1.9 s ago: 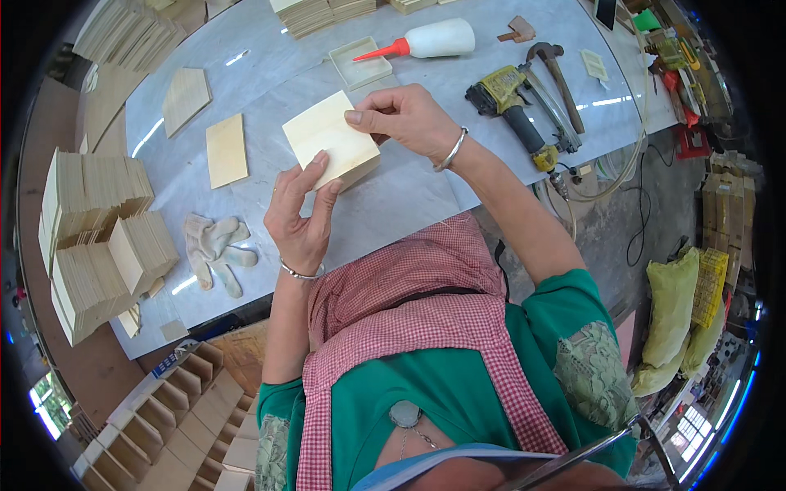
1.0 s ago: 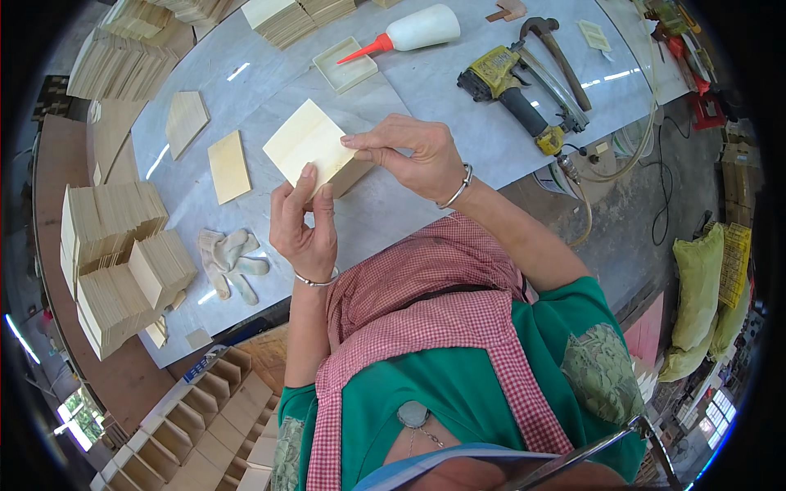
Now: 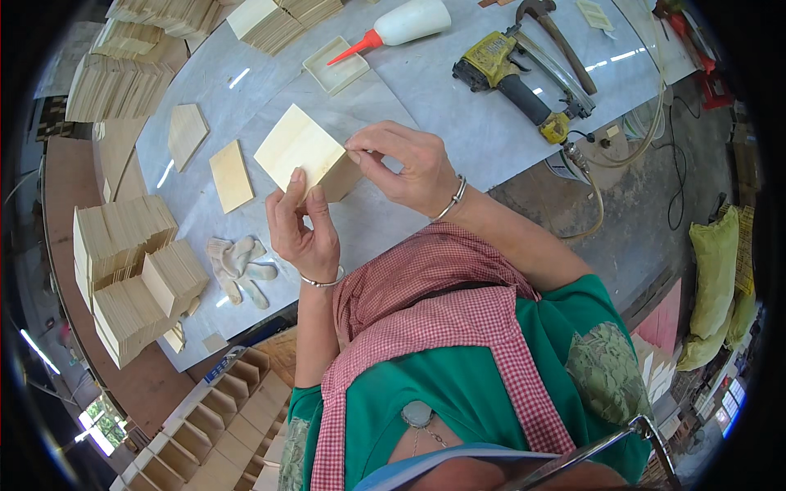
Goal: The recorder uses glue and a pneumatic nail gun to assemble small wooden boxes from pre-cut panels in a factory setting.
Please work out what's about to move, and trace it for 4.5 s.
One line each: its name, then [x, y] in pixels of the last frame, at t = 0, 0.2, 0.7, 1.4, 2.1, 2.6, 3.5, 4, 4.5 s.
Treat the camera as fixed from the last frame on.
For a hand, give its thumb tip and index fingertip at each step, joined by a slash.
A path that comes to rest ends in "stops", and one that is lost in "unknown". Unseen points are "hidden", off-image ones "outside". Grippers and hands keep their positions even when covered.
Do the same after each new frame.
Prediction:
yellow pneumatic nail gun: [513, 77] [513, 77] [513, 77] [513, 77] [513, 77] [500, 71] [397, 129] [385, 140] [345, 174]
left hand: [315, 190]/[300, 173] [312, 190]/[298, 174] [314, 191]/[300, 174] [316, 190]/[301, 173] [317, 190]/[301, 173] [320, 185]/[302, 169] [340, 180]/[318, 162] stops
right hand: [360, 153]/[355, 145] [366, 156]/[356, 146] [353, 158]/[340, 139] [354, 154]/[335, 146] [366, 162]/[353, 147] [502, 100]/[502, 62] [431, 194]/[460, 183] [427, 200]/[454, 191] [395, 239]/[428, 221]

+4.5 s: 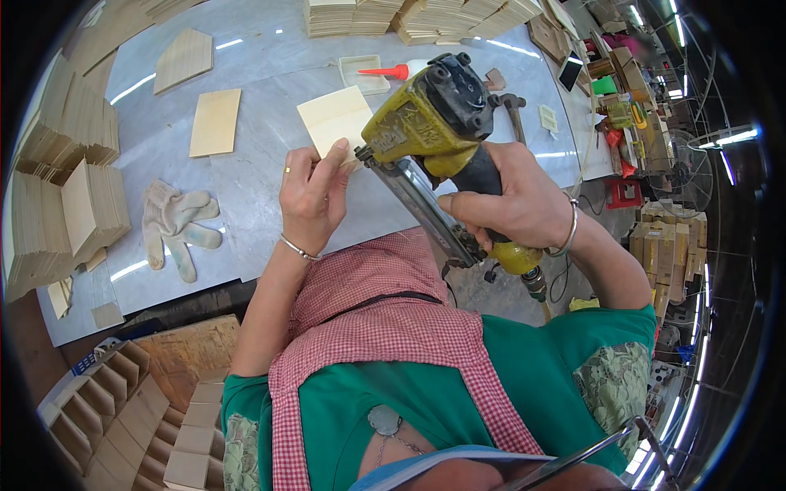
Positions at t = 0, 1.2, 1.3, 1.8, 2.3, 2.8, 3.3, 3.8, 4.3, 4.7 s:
yellow pneumatic nail gun: [440, 145] [447, 155] [448, 158] [418, 162] [409, 164] [491, 149] [491, 141] [490, 152] stops
white glue bottle with red nozzle: [405, 71] [405, 71] [405, 71] [405, 71] [405, 71] [405, 71] [405, 71] [428, 77] [453, 73] [436, 84]
joined wooden panel assembly: [335, 126] [348, 137] [348, 137] [343, 136] [341, 135] [327, 131] [341, 138] [358, 125] [332, 135] [336, 137]
left hand: [342, 163]/[345, 140] [324, 166]/[326, 153] [318, 148]/[324, 147] [334, 139]/[334, 143] [334, 140]/[333, 145] [306, 119]/[305, 141] [313, 127]/[301, 116] [339, 166]/[345, 148] [311, 170]/[306, 161] [316, 167]/[311, 158]
right hand: [452, 203]/[463, 203] [459, 214]/[451, 196] [459, 216]/[450, 196] [439, 225]/[447, 212] [437, 226]/[443, 213] [489, 185]/[497, 169] [481, 161]/[506, 138] [446, 73]/[459, 58] [459, 83]/[469, 58] [458, 80]/[455, 50]

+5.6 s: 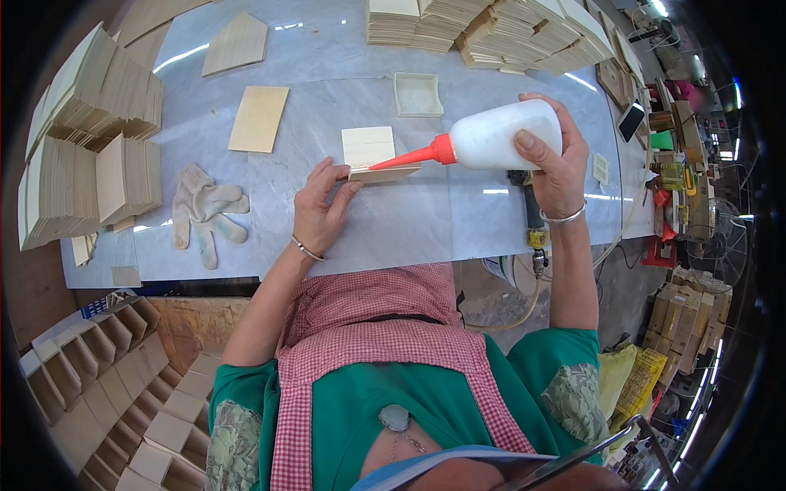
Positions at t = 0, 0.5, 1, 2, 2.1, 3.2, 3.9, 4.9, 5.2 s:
white glue bottle with red nozzle: [494, 139] [531, 153] [502, 121] [495, 108] stops
joined wooden panel assembly: [373, 158] [377, 160] [381, 155] [381, 155] [381, 155] [381, 172] [383, 173] stops
square pale wooden panel: [393, 6] [393, 6] [393, 6] [383, 76] [383, 83] [363, 124] stops
left hand: [355, 183]/[350, 173] [350, 185]/[348, 175] [316, 105]/[309, 85] [369, 19]/[396, 56] [371, 26]/[399, 65] [356, 169]/[353, 145] [352, 166]/[346, 146] [356, 166]/[353, 144] [356, 166]/[354, 146]
right hand: [516, 133]/[525, 97] [552, 151]/[558, 120] [534, 108]/[518, 109] [441, 70]/[438, 66] [436, 73]/[432, 73] [405, 126]/[395, 134] [418, 170]/[423, 165] [415, 169]/[420, 162] [417, 175]/[422, 166]

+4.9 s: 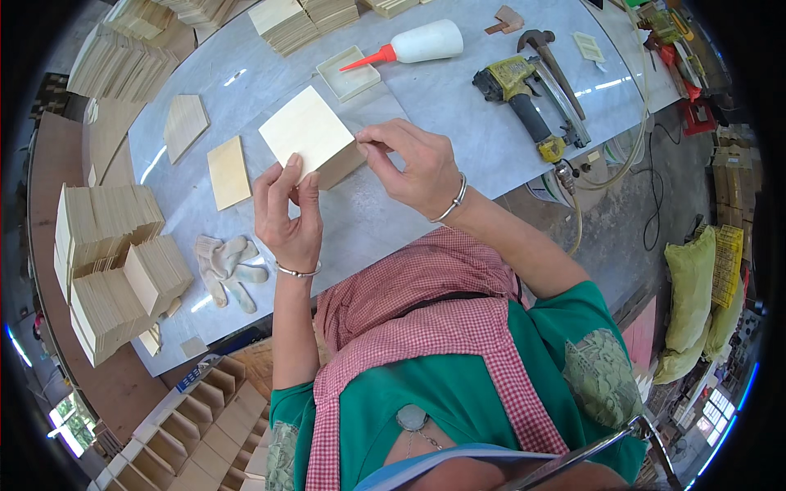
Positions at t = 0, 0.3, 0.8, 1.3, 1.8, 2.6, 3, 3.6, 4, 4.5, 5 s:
yellow pneumatic nail gun: [526, 101] [526, 101] [523, 96] [499, 100] [415, 120] [358, 148] [352, 151] [328, 166] [314, 178] [341, 167] [531, 102]
joined wooden panel assembly: [338, 166] [340, 164] [338, 165] [339, 165] [339, 166] [334, 170] [335, 171] [318, 182] [318, 183] [322, 179] [333, 160]
left hand: [313, 173]/[297, 157] [313, 173]/[299, 158] [317, 169]/[302, 155] [320, 165]/[306, 150] [324, 163]/[309, 148] [325, 162]/[311, 148] [327, 162]/[311, 148] [315, 174]/[301, 148] [316, 183]/[303, 147] [317, 184]/[304, 150] [323, 180]/[311, 162]
right hand: [368, 146]/[367, 137] [371, 151]/[368, 141] [531, 134]/[546, 97] [512, 144]/[515, 127] [439, 174]/[461, 169] [403, 204]/[430, 197] [404, 206]/[429, 196] [390, 224]/[414, 207] [377, 229]/[398, 213] [399, 224]/[415, 205] [539, 132]/[542, 94]

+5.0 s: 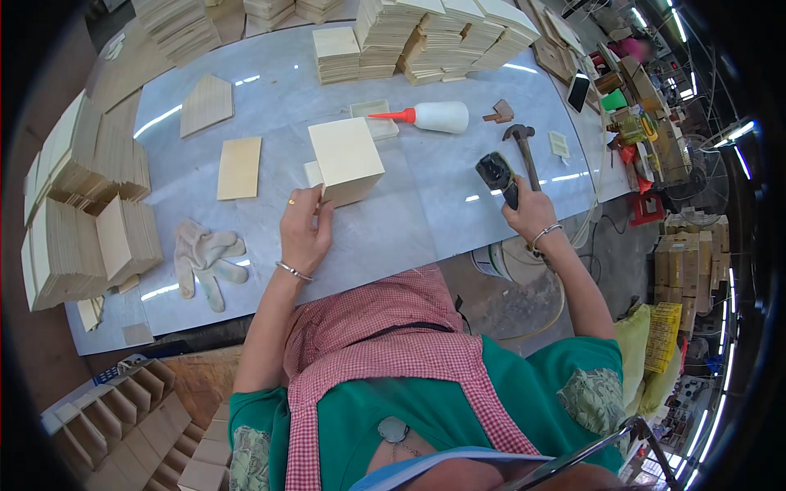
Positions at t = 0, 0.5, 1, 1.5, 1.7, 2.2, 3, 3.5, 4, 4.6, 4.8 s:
joined wooden panel assembly: [348, 188] [324, 153] [306, 161] stops
square pale wooden panel: [345, 151] [345, 130] stops
rectangular wooden panel: [239, 168] [239, 168] [239, 179] [222, 170] [222, 184] [229, 217] [352, 213] [352, 217] [353, 220] [360, 221] [359, 222]
square pale wooden panel: [335, 42] [335, 42] [335, 42] [330, 47] [334, 49] [325, 43] [439, 129] [378, 159] [353, 182] stops
left hand: [327, 204]/[323, 185] [299, 169]/[303, 144] [255, 177]/[218, 150] [244, 176]/[190, 144] [245, 190]/[183, 156] [256, 221]/[193, 189] [345, 222]/[341, 210] [348, 226]/[344, 212] [348, 226]/[340, 206] [345, 226]/[319, 191] [346, 223]/[337, 200]
right hand: [505, 206]/[514, 177] [489, 198]/[514, 172] [433, 104]/[437, 85] [346, 60]/[332, 42] [351, 61]/[336, 42] [342, 66]/[325, 30] [442, 141]/[446, 132] [389, 138]/[379, 124] [352, 154]/[346, 146] [345, 161]/[339, 153] [347, 164]/[340, 154]

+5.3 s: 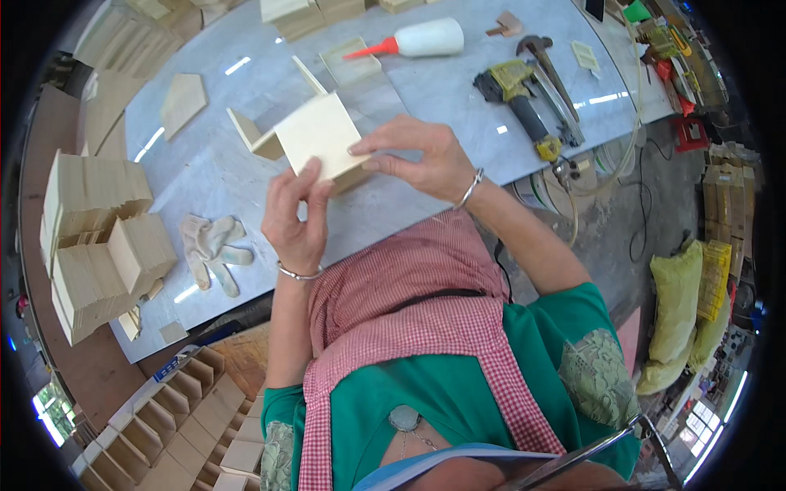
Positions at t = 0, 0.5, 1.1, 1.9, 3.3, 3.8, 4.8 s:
right hand: [371, 165]/[356, 147] [377, 158]/[360, 149] [373, 159]/[372, 134] [372, 158]/[377, 149] [399, 164]/[388, 143] [375, 164]/[360, 151] [432, 136]/[430, 110]

